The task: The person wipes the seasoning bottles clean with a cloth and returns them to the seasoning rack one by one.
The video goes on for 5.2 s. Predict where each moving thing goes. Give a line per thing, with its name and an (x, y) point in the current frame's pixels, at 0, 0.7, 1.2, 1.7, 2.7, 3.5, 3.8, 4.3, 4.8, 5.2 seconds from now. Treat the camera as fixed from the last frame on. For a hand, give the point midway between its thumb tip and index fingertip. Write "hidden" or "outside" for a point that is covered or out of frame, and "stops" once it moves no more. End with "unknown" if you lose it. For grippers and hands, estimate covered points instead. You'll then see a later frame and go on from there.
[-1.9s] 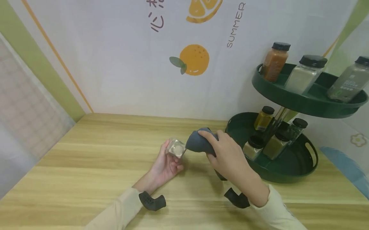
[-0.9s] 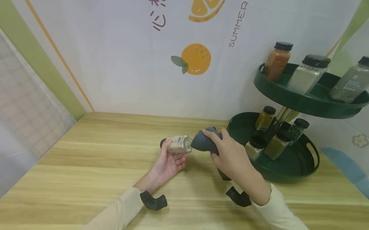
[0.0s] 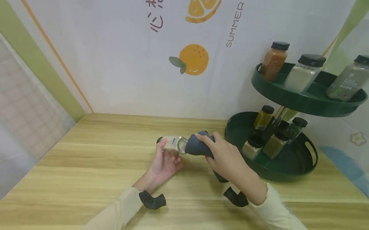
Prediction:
glass bottle of beige seasoning with black cap: (172, 144) (181, 146) (175, 144) (182, 145) (191, 158) (193, 159) (187, 163) (192, 161) (195, 160) (195, 164)
dark blue cloth: (199, 147) (205, 141) (204, 148) (213, 141) (214, 138) (213, 144) (204, 150) (211, 147) (214, 135) (210, 148)
left hand: (169, 143) (173, 143) (167, 142) (174, 146) (187, 160) (189, 161) (189, 159) (189, 162) stops
right hand: (199, 146) (203, 139) (202, 146) (211, 139) (213, 137) (210, 142) (202, 146) (209, 144) (212, 135) (210, 147)

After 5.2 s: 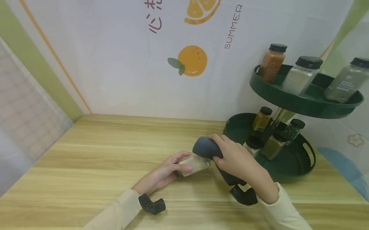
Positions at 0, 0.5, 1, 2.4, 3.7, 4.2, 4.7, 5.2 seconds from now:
glass bottle of beige seasoning with black cap: (193, 165) (193, 162) (188, 154) (172, 150) (180, 152) (192, 137) (228, 125) hidden
dark blue cloth: (209, 149) (214, 142) (209, 145) (205, 149) (217, 165) stops
left hand: (190, 162) (188, 162) (181, 154) (165, 141) (178, 147) (193, 137) (227, 122) unknown
right hand: (208, 148) (214, 142) (207, 143) (205, 147) (213, 147) (217, 149) (224, 163) unknown

